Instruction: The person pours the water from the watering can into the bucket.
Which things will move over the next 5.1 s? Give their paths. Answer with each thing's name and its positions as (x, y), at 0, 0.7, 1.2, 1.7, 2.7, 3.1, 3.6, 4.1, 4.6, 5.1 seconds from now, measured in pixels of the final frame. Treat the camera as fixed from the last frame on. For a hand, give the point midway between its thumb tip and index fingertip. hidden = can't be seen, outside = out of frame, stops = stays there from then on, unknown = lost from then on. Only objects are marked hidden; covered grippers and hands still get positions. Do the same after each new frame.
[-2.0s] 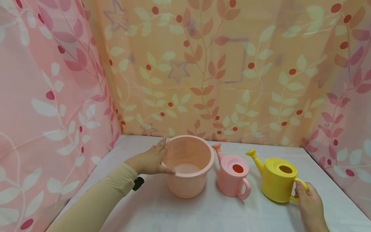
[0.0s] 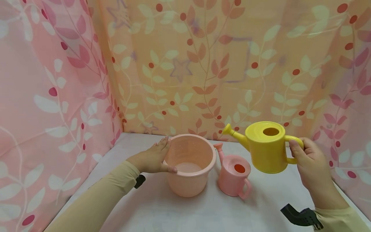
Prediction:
yellow watering can: (267, 147) (252, 139) (244, 137) (238, 138) (235, 140) (234, 141) stops
right hand: (292, 146) (273, 133) (262, 130) (254, 128) (248, 130) (248, 129) (247, 131) stops

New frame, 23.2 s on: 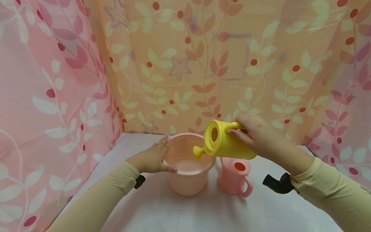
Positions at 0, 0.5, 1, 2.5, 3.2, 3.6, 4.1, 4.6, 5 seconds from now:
yellow watering can: (229, 140) (229, 141) (228, 141) (221, 145) (218, 143) stops
right hand: (233, 134) (232, 135) (232, 135) (218, 138) (220, 140) stops

